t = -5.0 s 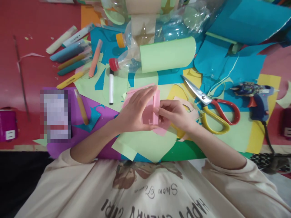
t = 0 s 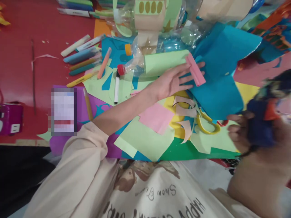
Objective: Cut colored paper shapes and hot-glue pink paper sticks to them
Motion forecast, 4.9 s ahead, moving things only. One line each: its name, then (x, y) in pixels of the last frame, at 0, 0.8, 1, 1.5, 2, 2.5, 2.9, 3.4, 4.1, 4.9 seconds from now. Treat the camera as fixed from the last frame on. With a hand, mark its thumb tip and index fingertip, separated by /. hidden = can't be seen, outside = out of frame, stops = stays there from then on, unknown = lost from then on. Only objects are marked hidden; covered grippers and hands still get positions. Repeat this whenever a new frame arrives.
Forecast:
folded pink paper strip: (196, 70) (205, 93) (218, 77) (158, 97) (151, 102) (150, 102) (151, 104) (151, 105) (151, 102) (148, 98)
blue hot glue gun: (266, 109) (275, 112) (265, 111) (251, 74) (218, 85) (186, 95) (184, 98) (183, 98) (183, 100) (181, 102)
large blue paper sheet: (218, 85) (214, 81) (244, 67) (232, 63) stops
left hand: (188, 67)/(201, 67) (198, 87)/(200, 87) (213, 72)/(216, 72) (160, 94)/(156, 96) (151, 99)/(149, 99) (153, 101)/(148, 101) (153, 102)/(149, 101) (153, 104)/(149, 101) (152, 102)/(148, 99) (149, 97)/(145, 96)
right hand: (284, 122)/(253, 124) outside/(272, 102) (265, 114)/(241, 118) (238, 91)/(242, 83) unknown

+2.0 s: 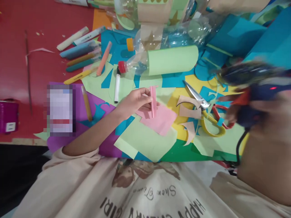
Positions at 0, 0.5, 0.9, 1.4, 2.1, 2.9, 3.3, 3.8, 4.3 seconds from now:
folded pink paper strip: (153, 102) (153, 102) (153, 104) (153, 105) (153, 102) (151, 98) (150, 96) (147, 93) (145, 91)
blue hot glue gun: (229, 86) (194, 96) (192, 99) (189, 99) (189, 101) (188, 104) (186, 105) (185, 106) (184, 107)
left hand: (154, 99)/(151, 99) (156, 101)/(150, 100) (156, 102)/(152, 100) (155, 104)/(151, 101) (154, 102)/(150, 99) (152, 97)/(147, 96) (150, 95)/(145, 93) (149, 92)/(143, 91) (147, 88)/(142, 88)

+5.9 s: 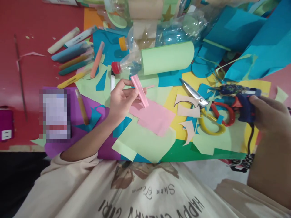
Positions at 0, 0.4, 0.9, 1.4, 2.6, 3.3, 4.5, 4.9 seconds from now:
folded pink paper strip: (140, 91) (144, 96) (148, 98) (155, 101) (155, 104) (155, 103) (157, 104) (158, 103)
left hand: (142, 88)/(135, 88) (145, 93)/(139, 92) (148, 97)/(145, 95) (153, 104)/(147, 104) (150, 107)/(154, 95) (152, 106)/(156, 104) (155, 108)/(157, 102) (155, 108)/(153, 82)

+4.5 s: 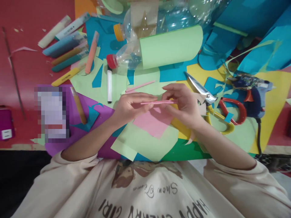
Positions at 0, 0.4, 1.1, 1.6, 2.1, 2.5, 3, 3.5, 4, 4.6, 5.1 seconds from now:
left hand: (155, 107)/(158, 99) (155, 107)/(152, 77) (153, 105)/(155, 82) (154, 109)/(160, 100) (155, 108)/(161, 103) (153, 103)/(156, 98) (153, 102)/(156, 99) (154, 102)/(156, 100) (152, 103)/(151, 84) (152, 103)/(150, 85) (153, 107)/(152, 80)
right hand: (161, 105)/(163, 91) (161, 104)/(165, 90) (161, 103)/(164, 92) (158, 105)/(160, 105) (157, 106)/(159, 105) (161, 101)/(160, 99) (161, 101)/(160, 101) (160, 103)/(154, 98) (162, 102)/(156, 100) (161, 99)/(158, 98) (161, 100)/(158, 101)

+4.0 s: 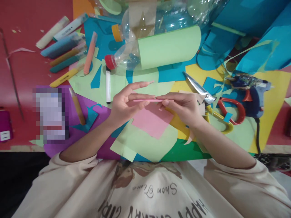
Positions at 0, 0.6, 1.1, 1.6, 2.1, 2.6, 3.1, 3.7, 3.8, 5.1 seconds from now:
folded pink paper strip: (153, 101) (153, 100) (152, 102) (152, 102) (149, 101) (148, 95) (151, 100) (154, 101) (153, 99) (153, 107)
rounded light green paper cutout: (146, 76) (146, 76) (146, 76) (146, 76) (146, 76) (146, 76) (146, 76) (146, 76) (146, 76) (166, 85)
left hand: (151, 103)/(149, 85) (151, 103)/(149, 85) (152, 107)/(150, 81) (151, 107)/(152, 83) (152, 106)/(148, 80) (146, 97)/(141, 76) (148, 103)/(150, 97) (151, 108)/(154, 98) (150, 106)/(152, 94) (148, 105)/(147, 106)
right hand: (160, 102)/(154, 100) (160, 100)/(157, 99) (160, 100)/(157, 102) (160, 99)/(155, 98) (159, 99)/(154, 104) (162, 93)/(167, 99) (163, 94)/(158, 87) (163, 99)/(153, 92) (165, 97)/(155, 90) (178, 90)/(174, 94)

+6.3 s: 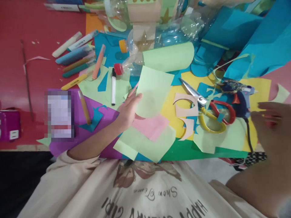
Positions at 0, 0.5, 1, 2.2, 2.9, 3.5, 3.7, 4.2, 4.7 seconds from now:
blue hot glue gun: (239, 93) (248, 95) (268, 109) (178, 111) (178, 111) (181, 110) (182, 110) (186, 110) (189, 110)
rounded light green paper cutout: (153, 92) (158, 103) (153, 110) (155, 115) (155, 115) (155, 115) stops
left hand: (139, 93)/(145, 92) (151, 106)/(157, 92) (155, 106)/(157, 99) (158, 107)/(161, 109) (159, 108)/(161, 110) (159, 109)/(161, 109) (158, 108)/(161, 109) (157, 108)/(160, 107) (156, 108)/(160, 106)
right hand: (246, 110)/(247, 106) (241, 101)/(251, 107) (260, 115)/(254, 116) (166, 118)/(166, 122) (165, 118)/(167, 124) (169, 117)/(172, 127) (170, 117)/(173, 125) (173, 117)/(176, 125) (177, 117)/(180, 123)

